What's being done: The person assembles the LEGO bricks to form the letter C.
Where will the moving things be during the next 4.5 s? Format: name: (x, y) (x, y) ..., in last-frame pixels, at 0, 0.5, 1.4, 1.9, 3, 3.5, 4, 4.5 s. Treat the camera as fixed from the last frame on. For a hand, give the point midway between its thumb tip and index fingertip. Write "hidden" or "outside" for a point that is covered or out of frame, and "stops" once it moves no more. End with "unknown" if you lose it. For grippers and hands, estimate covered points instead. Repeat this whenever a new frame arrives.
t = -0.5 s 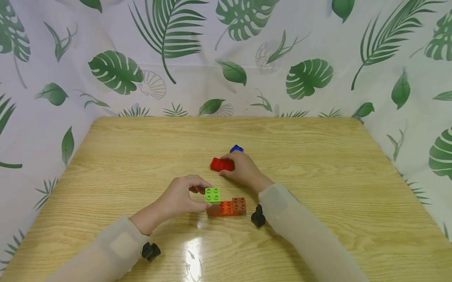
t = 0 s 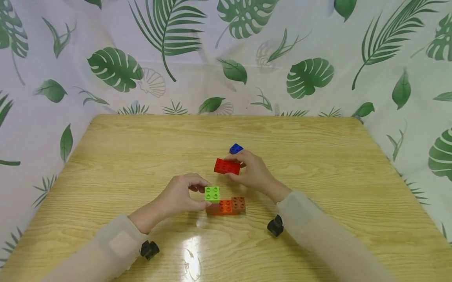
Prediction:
red 2x4 LEGO brick: (227, 167) (229, 178) (227, 189) stops
right hand: (232, 165) (233, 176) (232, 187) (234, 189) (232, 187) (241, 185) (247, 160) (246, 148)

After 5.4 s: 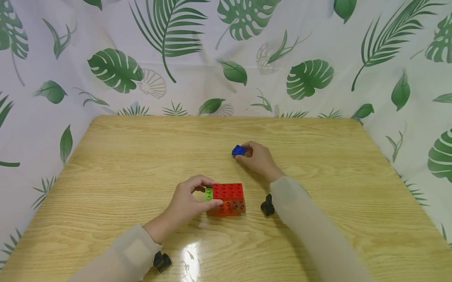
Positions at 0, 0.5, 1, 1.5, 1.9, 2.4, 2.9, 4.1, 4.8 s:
red 2x4 LEGO brick: (228, 192) (228, 192) (228, 191) (227, 191) (228, 191) (228, 191) (228, 190) (228, 192) (227, 164)
small blue LEGO brick: (239, 151) (243, 170) (247, 192) (245, 197) (245, 196) (245, 195) (245, 195) (246, 195) (241, 172)
green, pink, brown and orange LEGO assembly: (222, 206) (223, 206) (223, 206) (223, 206) (223, 206) (224, 205) (224, 206) (222, 206) (220, 194)
left hand: (228, 190) (228, 190) (228, 190) (228, 190) (229, 190) (228, 190) (228, 191) (220, 197) (219, 178)
right hand: (244, 152) (249, 169) (251, 190) (250, 193) (250, 192) (250, 190) (250, 190) (250, 191) (248, 170)

